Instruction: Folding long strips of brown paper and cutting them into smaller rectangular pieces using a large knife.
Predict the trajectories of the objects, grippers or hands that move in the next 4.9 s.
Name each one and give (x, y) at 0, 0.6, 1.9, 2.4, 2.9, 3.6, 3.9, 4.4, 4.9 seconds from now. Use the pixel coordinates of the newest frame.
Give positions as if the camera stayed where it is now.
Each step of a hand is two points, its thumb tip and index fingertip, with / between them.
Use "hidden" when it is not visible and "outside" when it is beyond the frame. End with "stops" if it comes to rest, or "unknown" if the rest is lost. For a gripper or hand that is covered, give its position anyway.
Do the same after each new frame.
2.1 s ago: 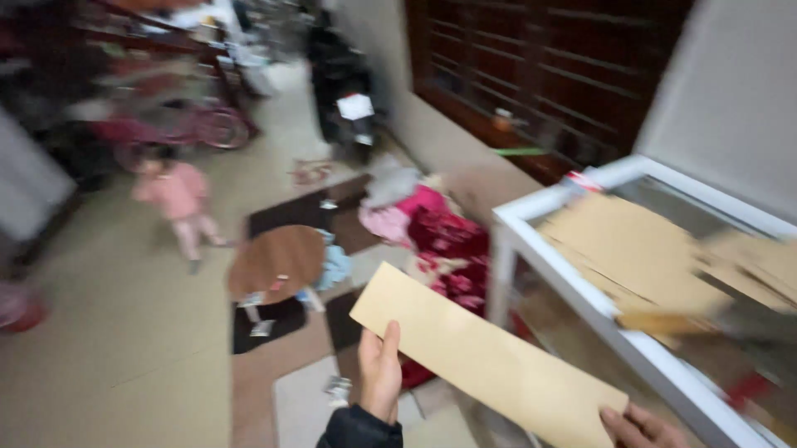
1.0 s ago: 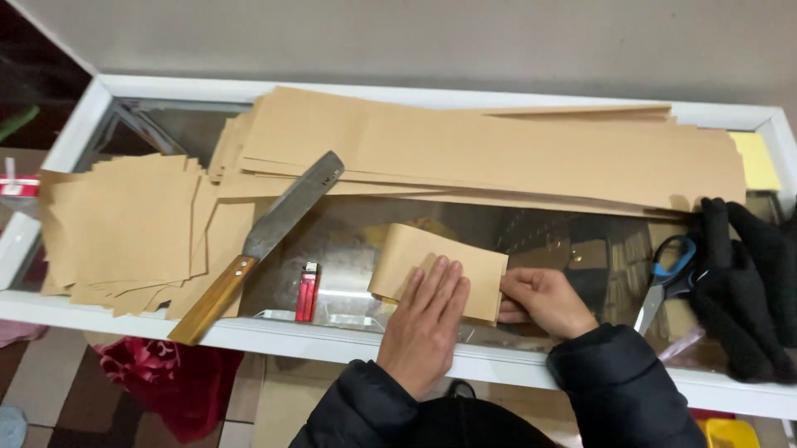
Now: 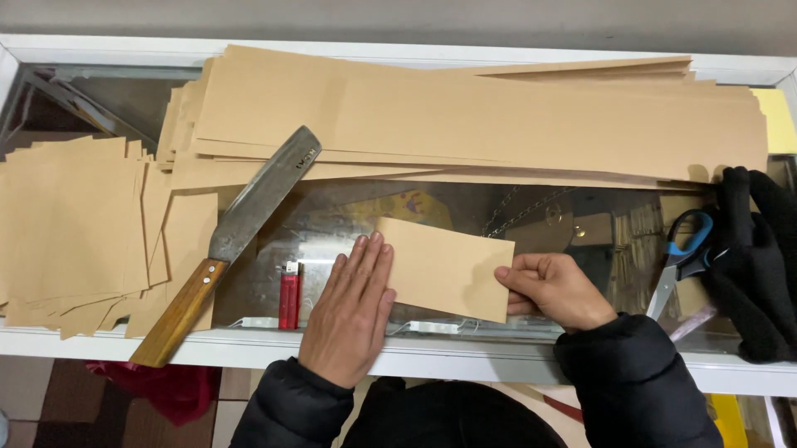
red lighter: (289, 296) (289, 296) (289, 296) (317, 288) (358, 273) (360, 230) (355, 286) (353, 291) (360, 217)
left hand: (390, 294)/(388, 246) (390, 294)/(389, 248) (365, 293)/(353, 246) (332, 298)/(320, 275) (358, 286)/(370, 266) (361, 243)/(366, 221) (355, 298)/(365, 277) (353, 304)/(362, 282) (360, 232)/(364, 206)
right hand: (497, 271)/(507, 286) (497, 272)/(507, 288) (397, 287)/(393, 251) (398, 283)/(379, 244) stops

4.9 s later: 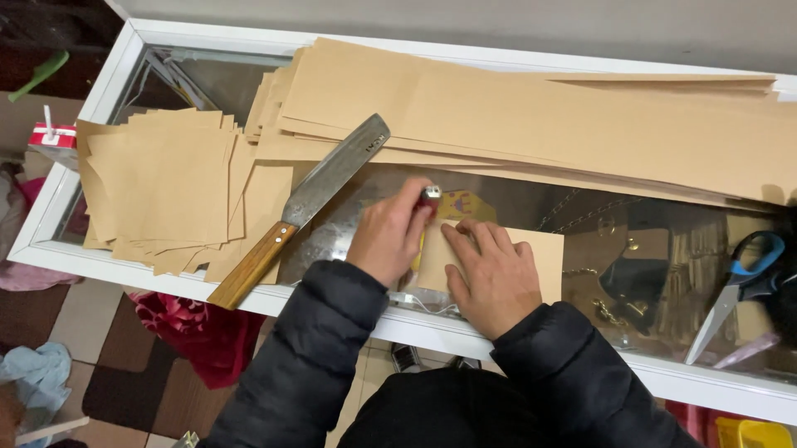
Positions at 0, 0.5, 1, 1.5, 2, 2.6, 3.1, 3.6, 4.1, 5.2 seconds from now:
folded brown paper strip: (491, 263) (484, 260) (486, 265) (498, 268) (504, 293) (486, 247) (527, 235) (541, 231) (492, 248) (503, 262)
large knife with wooden handle: (300, 209) (300, 209) (300, 209) (300, 209) (300, 209) (303, 215) (332, 234) (359, 249) (406, 235) (420, 245)
red lighter: (430, 199) (387, 273) (365, 250) (358, 261) (348, 274) stops
left hand: (426, 213)/(433, 190) (395, 288)/(397, 253) (361, 264)/(360, 233) (400, 266)/(392, 228) (452, 258)/(452, 252) (300, 248)/(274, 214) (313, 276)/(293, 247) (335, 289)/(318, 257) (382, 274)/(370, 244) (390, 280)/(380, 249)
right hand: (452, 271)/(443, 232) (458, 272)/(456, 230) (495, 278)/(529, 218) (530, 271)/(540, 256) (540, 306)/(527, 297) (499, 256)/(489, 269) (536, 243)/(520, 256) (551, 241)/(536, 255) (495, 259)/(501, 271) (509, 273)/(524, 285)

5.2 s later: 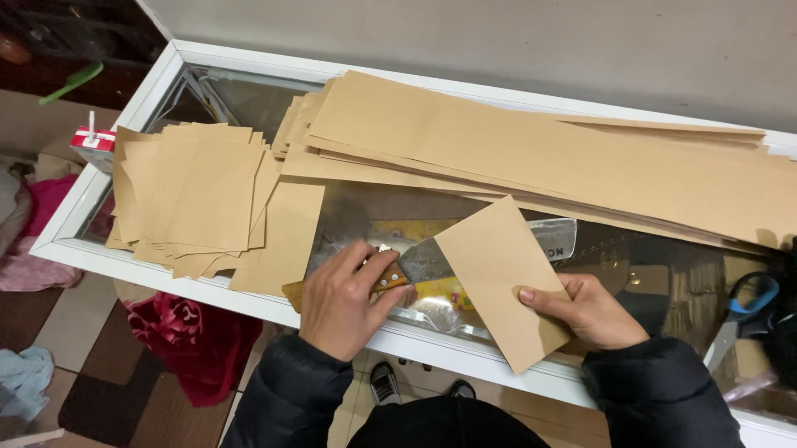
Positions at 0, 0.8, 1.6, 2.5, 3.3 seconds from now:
folded brown paper strip: (508, 281) (495, 284) (519, 283) (502, 313) (490, 258)
large knife with wooden handle: (430, 260) (427, 263) (377, 269) (373, 255) (312, 259)
left hand: (400, 291)/(394, 260) (408, 289)/(391, 256) (359, 299)/(340, 267) (347, 291)/(336, 262) (314, 288)/(290, 254)
right hand: (514, 292)/(527, 305) (508, 296)/(501, 307) (533, 296)/(526, 307) (507, 324)/(523, 334) (495, 270)/(480, 279)

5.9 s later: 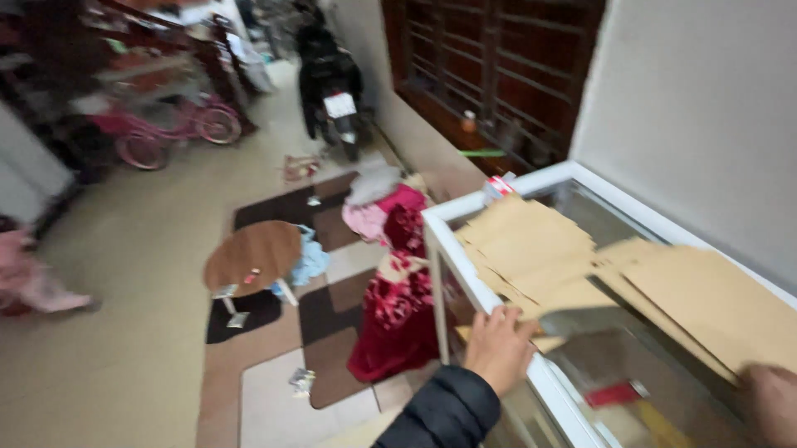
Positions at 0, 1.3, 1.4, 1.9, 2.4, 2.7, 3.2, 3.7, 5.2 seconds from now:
long brown paper strip: hidden (748, 411) (725, 407) (620, 345) (663, 359) outside outside outside outside
large knife with wooden handle: (560, 324) (535, 331) stops
left hand: (533, 345)/(533, 329) (650, 346)/(610, 372) (623, 322)/(584, 357) (550, 226)/(539, 239) (592, 225)/(582, 209) outside outside outside outside
right hand: (739, 392)/(748, 391) (742, 446)/outside outside outside outside outside outside outside outside

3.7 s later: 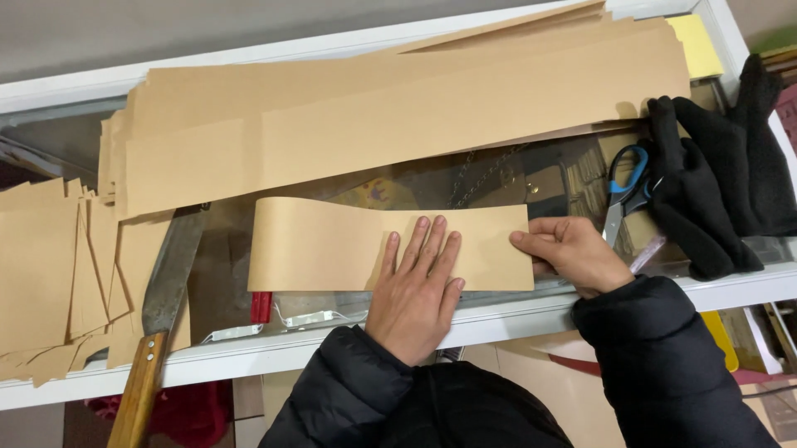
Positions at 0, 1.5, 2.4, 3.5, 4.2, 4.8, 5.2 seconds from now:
long brown paper strip: (390, 249) (484, 248) (452, 252) (464, 247) stops
red lighter: (260, 306) (260, 306) (260, 306) (306, 258) (304, 215) (308, 290) (308, 280)
left hand: (462, 281)/(458, 235) (344, 301)/(347, 259) (345, 309)/(335, 259) (309, 270)/(315, 256) (305, 225)/(304, 214) (309, 304)/(314, 292) (310, 295)/(314, 278)
right hand: (513, 237)/(510, 243) (601, 215)/(619, 237) (351, 271)/(348, 247) (331, 282)/(328, 238) (331, 288)/(331, 236) (335, 300)/(332, 236) (335, 302)/(334, 237)

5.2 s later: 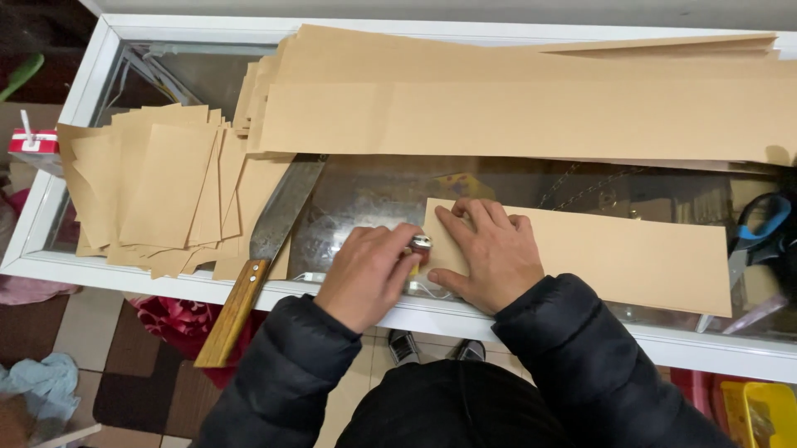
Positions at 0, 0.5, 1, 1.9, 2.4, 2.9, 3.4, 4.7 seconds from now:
long brown paper strip: (575, 256) (574, 258) (569, 258) (525, 282) (528, 331) (501, 296) (540, 263) (546, 270)
large knife with wooden handle: (264, 248) (264, 248) (264, 248) (264, 248) (264, 248) (264, 248) (262, 264) (322, 282)
red lighter: (420, 246) (428, 184) (407, 281) (376, 279) (350, 278) stops
left hand: (415, 261)/(422, 247) (427, 199)/(429, 184) (401, 290)/(409, 275) (414, 261)/(396, 222) (457, 275)/(454, 275) (334, 265)/(311, 235) (263, 288)/(235, 249) (314, 322)/(287, 292)
right hand: (429, 276)/(439, 215) (427, 275)/(442, 214) (427, 278)/(441, 215) (505, 248)/(519, 237) (504, 296)/(503, 251) (482, 270)/(492, 278) (548, 223)/(537, 241) (550, 230)/(551, 254)

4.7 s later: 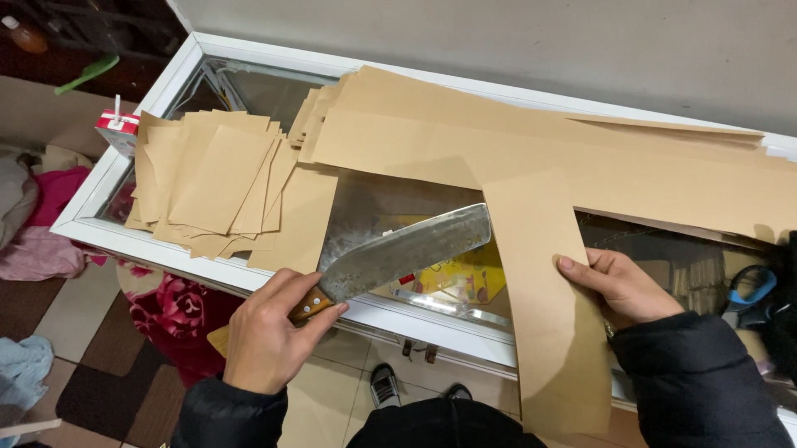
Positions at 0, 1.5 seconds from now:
long brown paper strip: (554, 299) (519, 313)
large knife with wooden handle: (352, 276) (433, 248)
left hand: (344, 307)/(324, 278) (414, 276)/(402, 248)
right hand: (561, 262)/(560, 285) (510, 282)/(520, 299)

